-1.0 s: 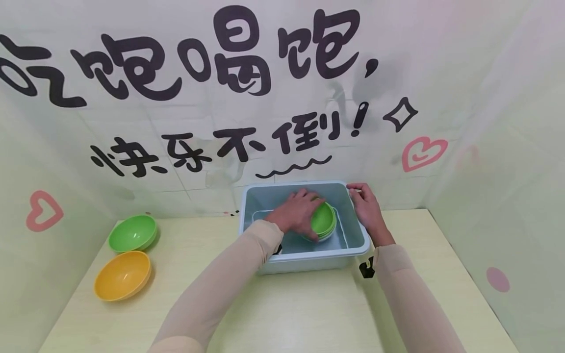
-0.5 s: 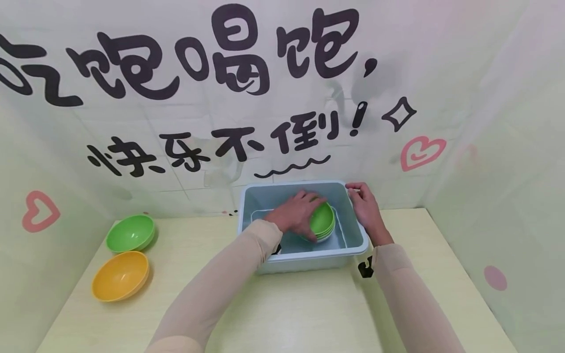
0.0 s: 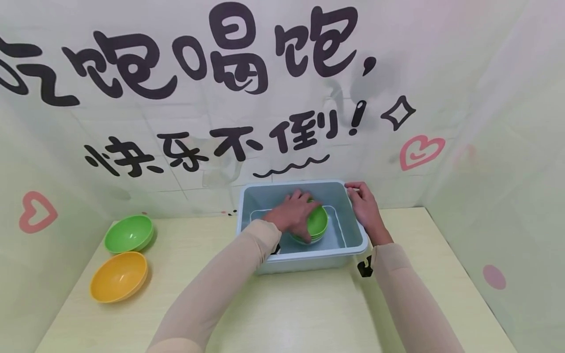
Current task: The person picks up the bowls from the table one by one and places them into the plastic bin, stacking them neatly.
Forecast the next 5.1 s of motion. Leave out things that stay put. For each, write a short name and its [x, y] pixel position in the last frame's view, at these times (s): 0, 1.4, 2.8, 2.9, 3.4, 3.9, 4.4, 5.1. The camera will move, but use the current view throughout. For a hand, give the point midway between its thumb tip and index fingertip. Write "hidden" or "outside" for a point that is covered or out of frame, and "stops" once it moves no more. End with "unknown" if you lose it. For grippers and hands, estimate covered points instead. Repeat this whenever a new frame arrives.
left hand: [309, 222] [308, 218] [244, 181] [235, 181] [183, 189] [147, 212] [131, 238] [123, 259]

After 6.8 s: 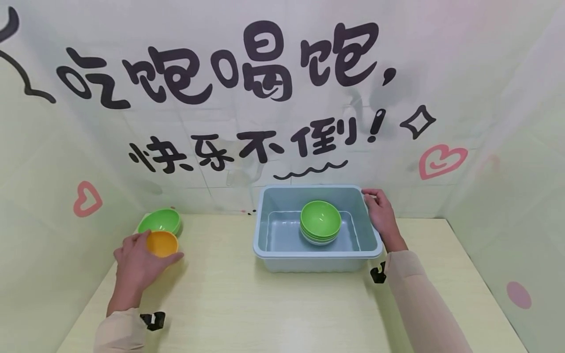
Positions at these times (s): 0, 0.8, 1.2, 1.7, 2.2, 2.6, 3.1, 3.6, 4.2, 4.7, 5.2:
yellow bowl: [158, 247] [182, 227] [194, 214] [217, 194] [240, 181] [261, 174] [292, 165] [307, 168] [320, 177] [324, 189] [326, 196]
left hand: [160, 244] [183, 224] [194, 210] [215, 191] [240, 177] [259, 171] [287, 165] [302, 168] [316, 178] [321, 190] [327, 197]

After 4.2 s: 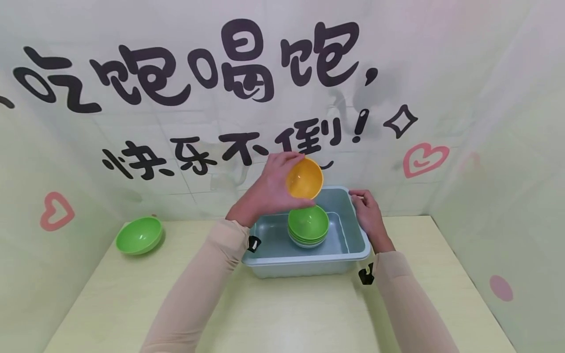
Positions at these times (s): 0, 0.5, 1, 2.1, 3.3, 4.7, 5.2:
yellow bowl: [304, 179] [309, 192] [313, 199] [313, 217] stops
left hand: [301, 180] [307, 192] [313, 198] [313, 218] [311, 224] [302, 178] [270, 169]

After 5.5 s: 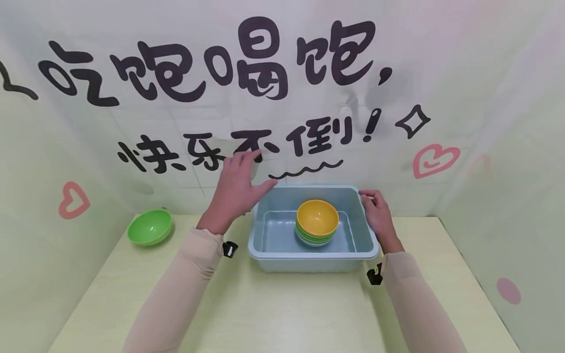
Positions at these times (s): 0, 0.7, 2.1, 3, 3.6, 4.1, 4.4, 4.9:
left hand: [260, 166] [207, 173] [157, 213] [154, 222] [151, 225] [148, 226] [146, 227] [153, 227]

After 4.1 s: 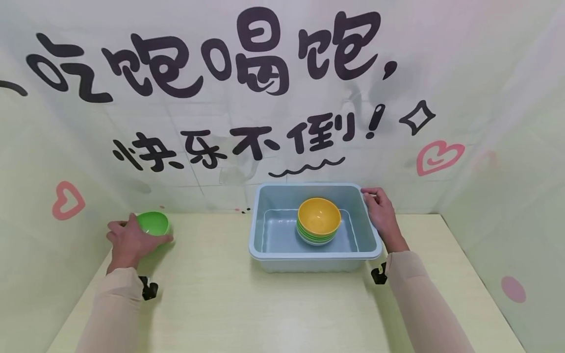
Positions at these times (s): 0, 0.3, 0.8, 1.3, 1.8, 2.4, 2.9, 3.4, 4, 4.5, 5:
green bowl: [149, 227] [149, 228] [154, 228] [161, 221] [169, 218] [190, 206] [211, 200] [227, 191] [255, 181] [279, 177] [288, 177]
left hand: [145, 226] [143, 226] [151, 226] [159, 218] [169, 215] [189, 202] [210, 197] [226, 189] [254, 180] [277, 176] [286, 178]

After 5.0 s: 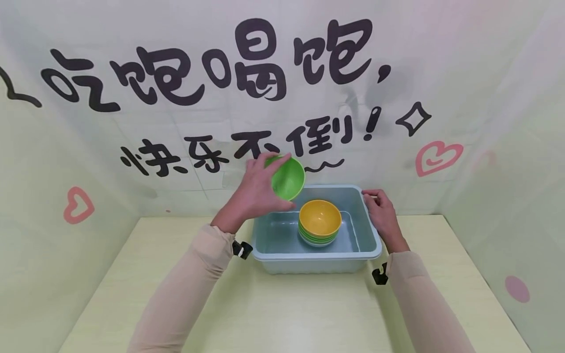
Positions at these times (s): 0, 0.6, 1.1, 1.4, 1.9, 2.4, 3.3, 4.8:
green bowl: [285, 178] [306, 183] [317, 190] [321, 191] [323, 194] [327, 206] [323, 215] [318, 212]
left hand: [285, 180] [306, 187] [315, 195] [319, 195] [322, 198] [326, 211] [322, 220] [306, 173]

